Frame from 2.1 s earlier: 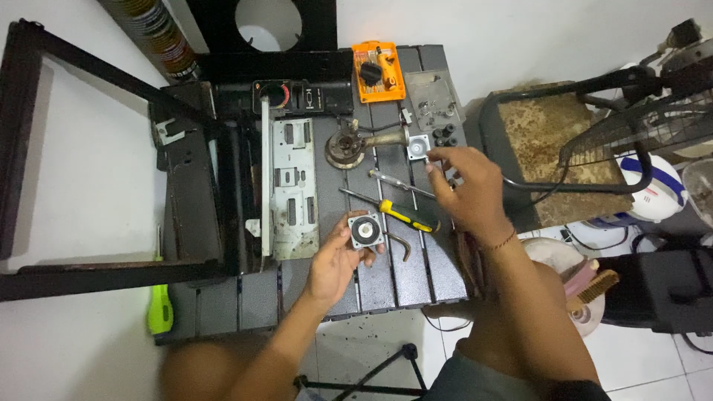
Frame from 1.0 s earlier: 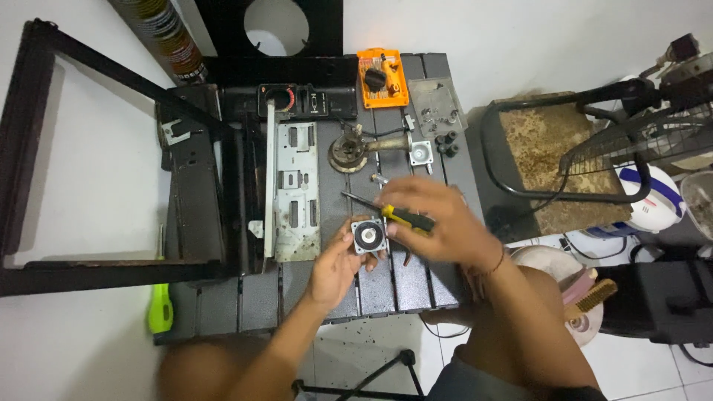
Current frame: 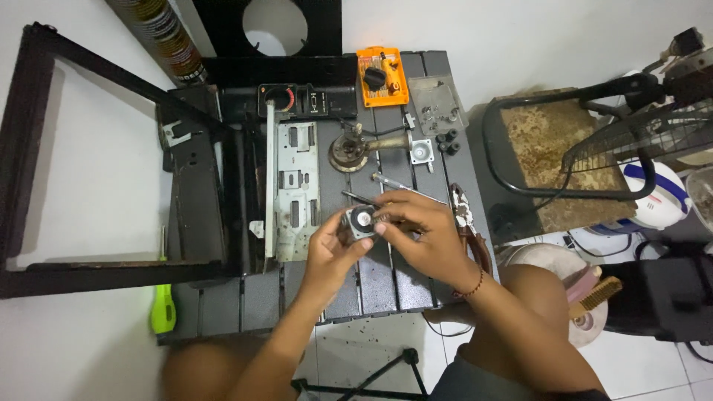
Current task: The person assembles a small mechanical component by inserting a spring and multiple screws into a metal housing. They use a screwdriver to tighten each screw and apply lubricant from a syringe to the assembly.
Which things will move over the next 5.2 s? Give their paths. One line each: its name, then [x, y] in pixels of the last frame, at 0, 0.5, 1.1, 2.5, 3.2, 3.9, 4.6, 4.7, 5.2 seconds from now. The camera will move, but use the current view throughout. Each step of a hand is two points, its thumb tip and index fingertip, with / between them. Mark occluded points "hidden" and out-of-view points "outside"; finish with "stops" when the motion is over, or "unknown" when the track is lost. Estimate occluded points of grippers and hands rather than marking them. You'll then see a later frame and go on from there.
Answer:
square metal valve housing with black diaphragm: [361, 221] [358, 231] [360, 240] stops
square silver domed cover: [421, 151] [421, 151] [421, 151] [421, 151] [420, 161] [421, 179] [368, 219] stops
small coil spring: [377, 221] [377, 234] [375, 241] hidden hidden hidden hidden hidden hidden
left hand: [374, 241]/[364, 211] [353, 246]/[364, 209] [354, 258]/[364, 219] [374, 269]/[368, 229] [371, 269]/[364, 227] [369, 267]/[364, 228] [367, 265]/[364, 228] [367, 268]/[363, 230] [371, 270]/[368, 230]
right hand: [378, 223]/[377, 218] [370, 237]/[368, 231] [367, 244]/[366, 236] [430, 165]/[432, 154] [413, 174]/[422, 152] [420, 174]/[424, 170] [370, 229]/[369, 214] [373, 221]/[370, 215] [374, 236]/[368, 215]

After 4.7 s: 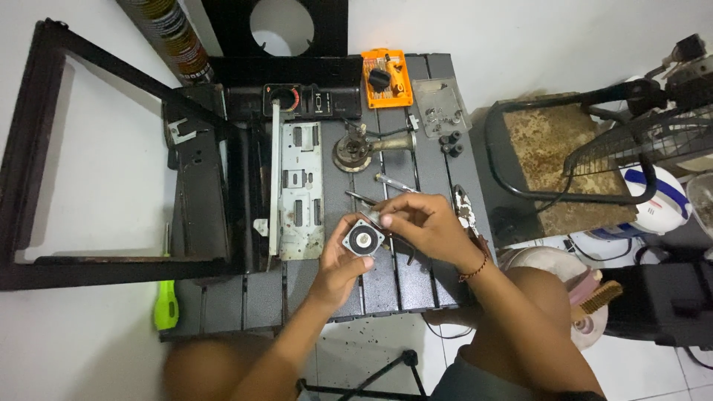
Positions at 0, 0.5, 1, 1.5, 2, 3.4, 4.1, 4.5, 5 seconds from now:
square silver domed cover: [377, 217] [376, 218] [384, 211] [371, 238] [371, 238] [362, 236] [363, 231] [360, 234] [362, 237]
left hand: [372, 266]/[367, 228] [376, 268]/[373, 228] [375, 267]/[369, 228] [370, 270]/[368, 223] [365, 276]/[369, 227] [374, 250]/[367, 227] [380, 248]/[369, 218] [373, 250]/[372, 226] [369, 245]/[368, 226]
right hand: [379, 218]/[375, 213] [380, 234]/[373, 213] [384, 227]/[386, 197] [376, 255]/[375, 214] [372, 255]/[372, 215] [365, 255]/[356, 236] [365, 243]/[362, 236] [364, 249]/[360, 234] [356, 253]/[360, 226]

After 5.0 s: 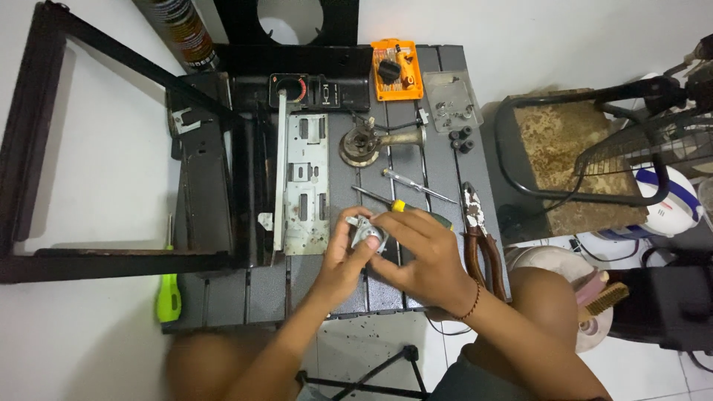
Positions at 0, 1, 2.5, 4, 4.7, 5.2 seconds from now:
small screw: hidden hidden hidden [449, 91] [377, 222] [379, 222]
left hand: [375, 241]/[373, 222] [370, 243]/[367, 223] [371, 230]/[370, 214] [366, 227]/[366, 212] [371, 230]/[367, 214] [372, 233]/[365, 215]
right hand: [362, 249]/[366, 222] [363, 250]/[366, 225] [474, 96]/[465, 104] [452, 96]/[453, 94] [380, 223]/[380, 217] [384, 224]/[381, 220]

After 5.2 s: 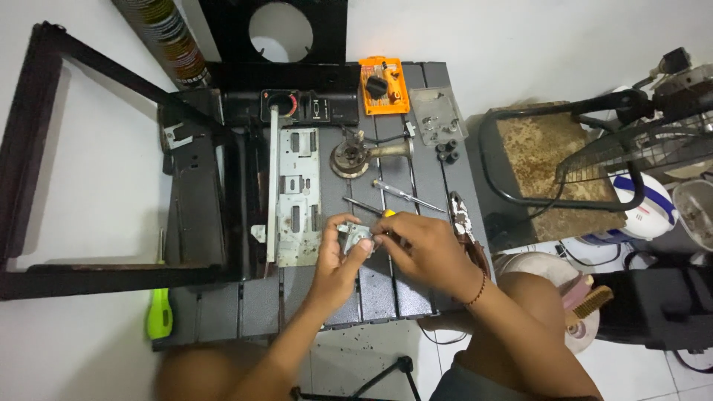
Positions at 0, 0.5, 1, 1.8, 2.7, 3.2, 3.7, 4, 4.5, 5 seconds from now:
square metal valve housing with black diaphragm: [356, 238] [356, 239] [353, 238] [355, 237] [357, 239] [358, 240] [355, 238] [356, 238] [343, 230] [332, 222]
square silver domed cover: [359, 238] [358, 239] [356, 238] [358, 238] [360, 239] [361, 240] [359, 238] [359, 238] [346, 229] [335, 222]
yellow and dark green screwdriver: [389, 214] [389, 214] [389, 214] [389, 214] [389, 214] [389, 214] [389, 214] [389, 214] [390, 217] [417, 205]
small screw: [372, 235] hidden hidden hidden hidden hidden [375, 234] [369, 229] [358, 222] [347, 212]
left hand: [366, 245]/[358, 228] [366, 246]/[357, 228] [365, 246]/[357, 227] [366, 244]/[358, 225] [369, 245]/[360, 226] [373, 246]/[363, 228] [369, 245]/[358, 227] [369, 247]/[361, 228] [353, 233]/[344, 216] [343, 224]/[326, 206]
right hand: [377, 237]/[374, 232] [377, 241]/[372, 234] [386, 237]/[376, 235] [380, 237]/[375, 232] [381, 239]/[374, 232] [379, 240]/[375, 236] [382, 240]/[379, 230] [381, 237]/[377, 232] [391, 224]/[398, 213] [416, 216]/[416, 201]

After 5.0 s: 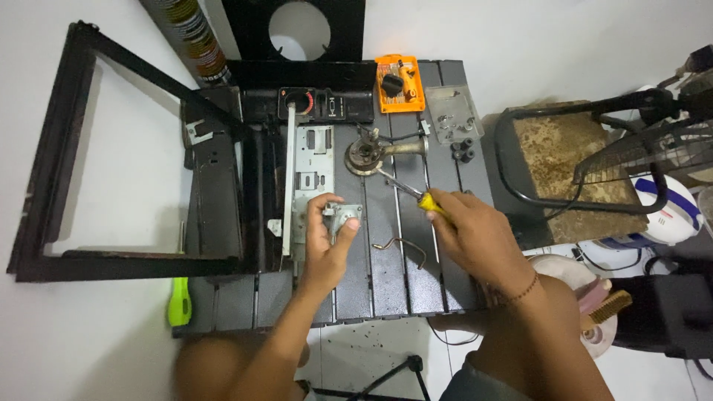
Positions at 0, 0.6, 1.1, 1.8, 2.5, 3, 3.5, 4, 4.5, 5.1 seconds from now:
yellow and dark green screwdriver: [430, 203] [419, 231] [420, 235] [428, 242] [429, 233] [429, 233] [429, 233] [420, 230] [422, 236] [424, 235]
left hand: [355, 220]/[340, 202] [342, 219]/[333, 202] [350, 222]/[338, 205] [364, 231]/[349, 212] [367, 231]/[352, 212] [366, 231]/[350, 211] [364, 231]/[350, 212] [358, 226]/[343, 208] [363, 228]/[348, 211] [364, 227]/[348, 209]
right hand: [429, 214]/[429, 199] [423, 246]/[418, 223] [423, 247]/[417, 226] [438, 259]/[435, 232] [437, 255]/[440, 228] [438, 241]/[439, 232] [433, 253]/[435, 225] [428, 241]/[424, 226] [426, 257]/[435, 227] [428, 239]/[429, 229]

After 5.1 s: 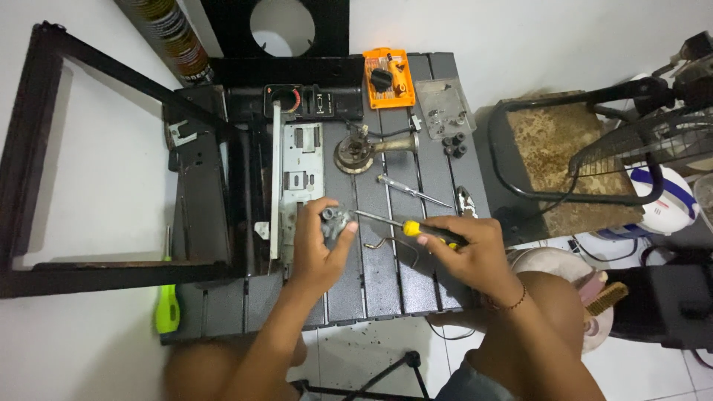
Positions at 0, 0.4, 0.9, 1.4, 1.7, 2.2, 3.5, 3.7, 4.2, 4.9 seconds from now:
square metal valve housing with black diaphragm: [334, 222] [335, 223] [327, 217] [325, 216] [322, 217] [324, 218] [349, 225] [355, 229] [371, 235] [376, 244]
square silver domed cover: [342, 221] [343, 222] [328, 217] [328, 216] [327, 218] [332, 218] [350, 225] [357, 229] [374, 236] [381, 244]
yellow and dark green screwdriver: [416, 229] [413, 230] [427, 211] [409, 231] [408, 230] [410, 228] [407, 214] [405, 211] hidden hidden
small screw: hidden hidden [340, 207] [340, 206] hidden hidden [363, 215] [370, 219] hidden hidden
left hand: [354, 224]/[338, 205] [351, 226]/[342, 211] [330, 217]/[323, 200] [340, 224]/[326, 198] [343, 224]/[323, 200] [350, 221]/[325, 201] [323, 223]/[339, 204] [336, 231]/[348, 209] [356, 238]/[363, 217] [369, 249]/[379, 219]
right hand: [419, 234]/[421, 224] [415, 236]/[416, 228] [432, 213]/[433, 206] [413, 240]/[410, 231] [415, 239]/[409, 232] [419, 238]/[408, 234] [409, 226]/[408, 211] [400, 220]/[401, 202] [367, 253]/[375, 217] [373, 266]/[377, 223]

